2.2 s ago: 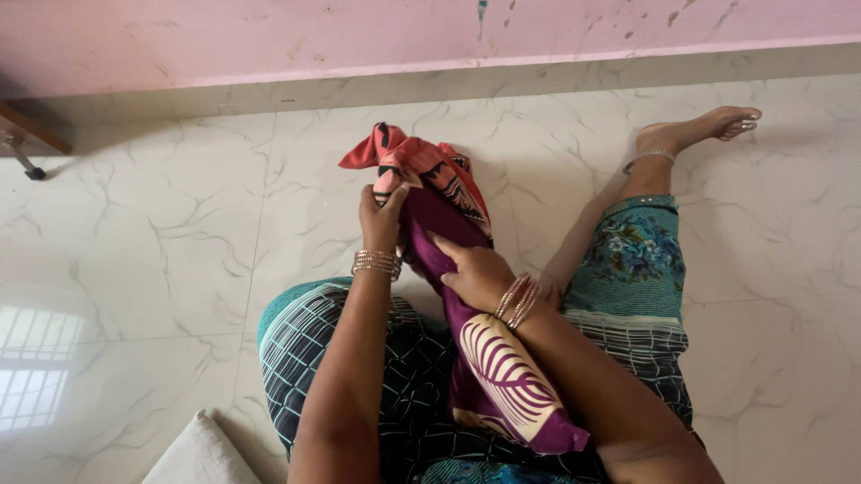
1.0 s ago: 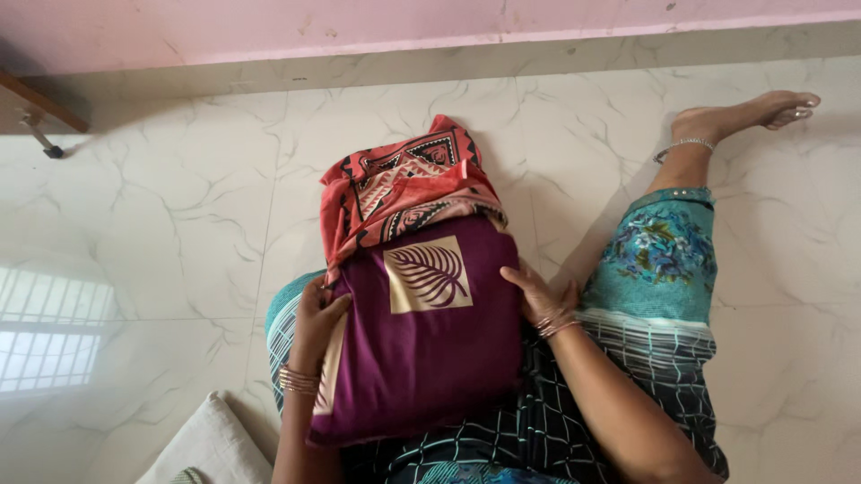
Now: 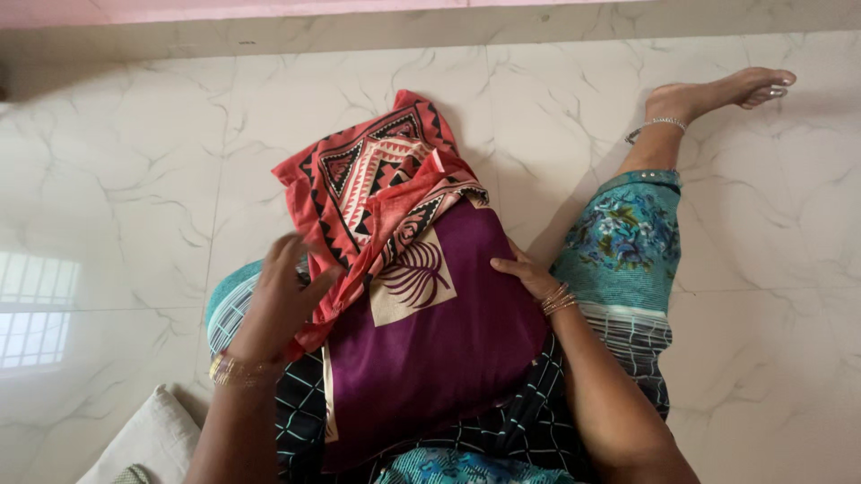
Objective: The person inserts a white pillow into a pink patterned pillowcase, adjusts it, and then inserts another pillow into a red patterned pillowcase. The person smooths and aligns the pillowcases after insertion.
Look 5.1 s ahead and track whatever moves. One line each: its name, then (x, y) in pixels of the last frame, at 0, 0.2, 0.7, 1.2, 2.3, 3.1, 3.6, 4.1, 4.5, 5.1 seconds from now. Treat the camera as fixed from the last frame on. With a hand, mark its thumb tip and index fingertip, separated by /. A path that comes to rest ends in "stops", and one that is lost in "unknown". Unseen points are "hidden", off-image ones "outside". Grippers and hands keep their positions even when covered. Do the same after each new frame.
purple pillow with cream leaf print: (428, 323) (430, 316) (455, 318) (456, 328) (400, 300) (419, 290) (406, 285) (416, 282) (441, 257) (457, 247)
red geometric-patterned pillowcase: (377, 195) (377, 182) (379, 193) (412, 202) (428, 184) (434, 178) (413, 178) (429, 177) (443, 154) (460, 158)
left hand: (333, 278)/(314, 251) (467, 216)/(456, 185) (477, 208)/(477, 206) (463, 232)/(471, 234) (328, 251)/(298, 230) (396, 230)/(385, 223) (307, 244)/(304, 232) (336, 233)/(327, 231) (349, 236)/(350, 236) (370, 245)/(394, 242)
right hand: (494, 262)/(489, 231) (494, 263)/(488, 231) (488, 258)/(490, 229) (519, 262)/(497, 223) (378, 332)/(373, 273) (502, 251)/(509, 248) (477, 244)/(474, 216) (495, 257)/(489, 255) (515, 230)/(507, 201) (526, 233)/(524, 212)

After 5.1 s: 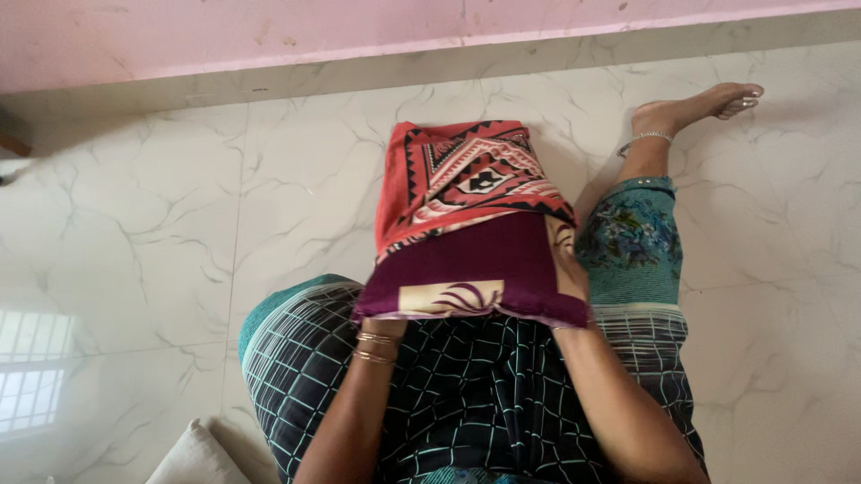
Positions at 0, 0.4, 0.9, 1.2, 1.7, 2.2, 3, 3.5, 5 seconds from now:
purple pillow with cream leaf print: (471, 266) (474, 268) (475, 265) (476, 277) (458, 274) (363, 270) (402, 294) (510, 327) hidden
red geometric-patterned pillowcase: (468, 181) (470, 185) (466, 182) (469, 189) (471, 192) (474, 228) (485, 219) (498, 217) (492, 202)
left hand: (387, 270)/(409, 265) (387, 271)/(413, 255) (380, 307)/(423, 286) (486, 309)/(523, 306) (495, 284)/(491, 268) (479, 309)/(473, 280) (479, 324)/(465, 300) (432, 298)/(425, 294) (482, 336)/(479, 326)
right hand: (537, 248)/(532, 229) (510, 251)/(507, 240) (533, 226)/(530, 222) (533, 229)/(529, 228) (539, 257)/(540, 260) (480, 379)/(488, 358) (536, 269)/(547, 272) (659, 226)/(670, 228) (443, 295)/(435, 281)

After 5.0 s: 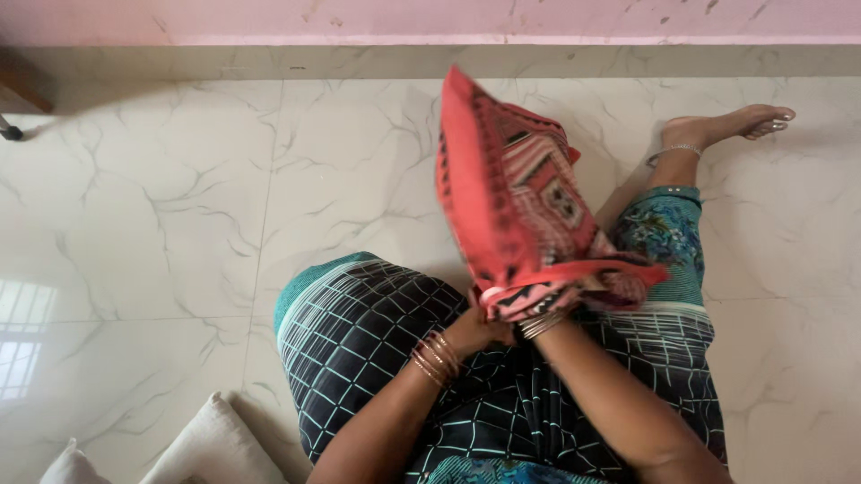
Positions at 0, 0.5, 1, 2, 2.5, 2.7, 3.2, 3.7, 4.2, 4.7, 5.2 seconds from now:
red geometric-patterned pillowcase: (525, 202) (502, 212) (500, 216) (512, 189) (471, 190) (474, 196) (476, 190) (476, 190) (476, 190) (473, 196) (456, 195)
left hand: (512, 328)/(508, 320) (437, 266)/(447, 267) (499, 296)/(502, 292) (498, 253)/(475, 228) (404, 211)/(389, 201) (376, 212)/(363, 206) (511, 363)/(495, 319) (514, 360)/(488, 348) (508, 379)/(490, 369) (436, 291)/(416, 231) (367, 253)/(351, 246)
right hand: (478, 286)/(470, 273) (580, 225)/(568, 225) (561, 282)/(576, 234) (509, 326)/(502, 296) (493, 321)/(493, 293) (491, 323)/(493, 317) (508, 326)/(512, 327) (525, 304)/(529, 277) (514, 355)/(513, 358) (568, 235)/(571, 224) (581, 218)/(586, 212)

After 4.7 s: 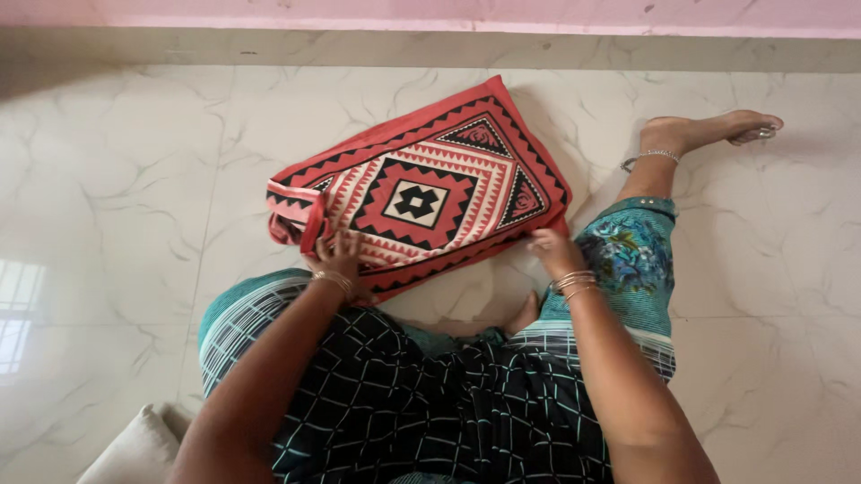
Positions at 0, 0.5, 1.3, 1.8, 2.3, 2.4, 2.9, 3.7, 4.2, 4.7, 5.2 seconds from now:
red geometric-patterned pillowcase: (417, 200) (406, 193) (422, 195) (410, 211) (392, 212) (394, 212) (399, 208) (443, 227) (427, 249) (435, 246) (430, 251)
left hand: (376, 300)/(358, 234) (312, 251)/(296, 242) (302, 210)/(294, 220) (314, 210)/(295, 228) (237, 235)/(221, 236) (201, 218)/(192, 220) (306, 175)/(290, 194) (259, 192)/(281, 184) (189, 218)/(204, 220) (251, 218)/(213, 206) (339, 245)/(305, 212)
right hand: (526, 243)/(532, 231) (545, 223)/(553, 216) (611, 198)/(618, 190) (545, 242)/(547, 253) (544, 218)/(552, 212) (547, 210)/(565, 206) (533, 204)/(539, 194) (606, 244)/(627, 206) (656, 241)/(656, 245) (678, 240)/(669, 242) (712, 228)/(721, 220)

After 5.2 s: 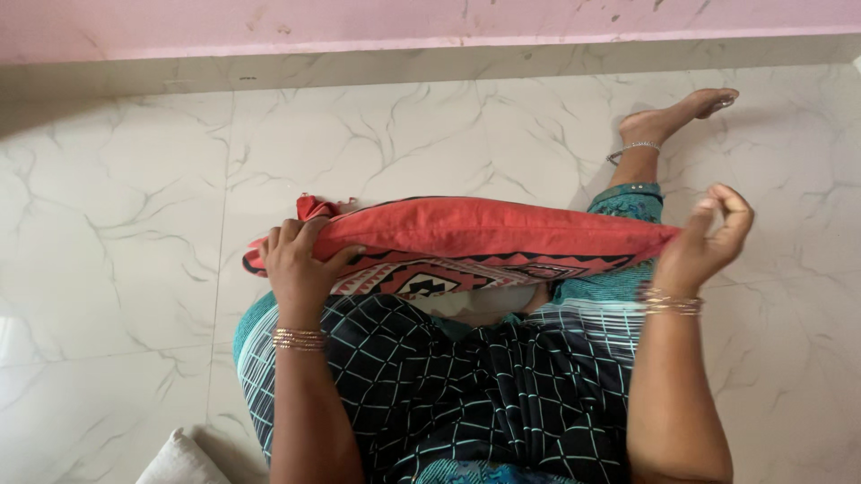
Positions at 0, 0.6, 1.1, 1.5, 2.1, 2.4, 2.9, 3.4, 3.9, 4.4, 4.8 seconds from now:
red geometric-patterned pillowcase: (444, 247) (474, 255) (467, 250) (477, 263) (459, 237) (442, 151) (435, 205) (423, 188) (422, 190) (434, 178) (445, 186)
left hand: (359, 249)/(325, 220) (338, 240)/(331, 241) (343, 227)/(332, 229) (452, 271)/(437, 222) (320, 235)/(298, 217) (292, 166)/(279, 162) (366, 270)/(356, 262) (414, 258)/(391, 211) (359, 202)/(319, 219) (341, 184)/(338, 187) (280, 215)/(282, 207)
right hand: (698, 199)/(705, 191) (410, 260)/(378, 216) (572, 261)/(602, 223) (493, 285)/(498, 224) (611, 237)/(611, 204) (646, 144)/(638, 125) (563, 249)/(557, 243) (462, 256)/(463, 226) (565, 189)/(565, 210) (565, 186)/(573, 180) (641, 206)/(639, 174)

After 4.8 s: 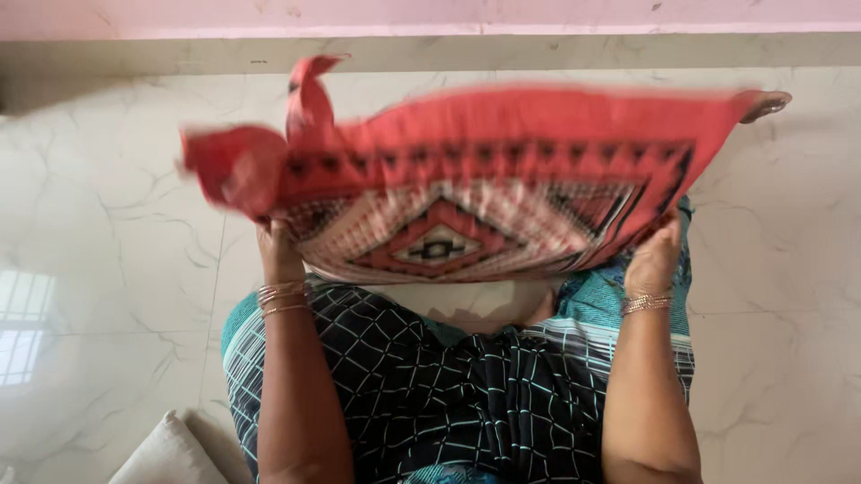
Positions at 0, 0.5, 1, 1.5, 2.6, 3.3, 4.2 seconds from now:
red geometric-patterned pillowcase: (451, 195) (450, 248) (430, 249) (454, 253) (447, 211) (427, 174) (466, 179)
left hand: (274, 213)/(278, 204) (219, 236)/(231, 222) (156, 276)/(146, 256) (202, 272)/(178, 253) (318, 228)/(257, 212) (361, 237)/(311, 229) (457, 304)/(456, 301)
right hand: (668, 234)/(669, 195) (693, 222)/(698, 215) (729, 237)/(731, 233) (708, 234)/(737, 209) (602, 232)/(651, 206) (517, 265)/(524, 261) (511, 244)/(522, 233)

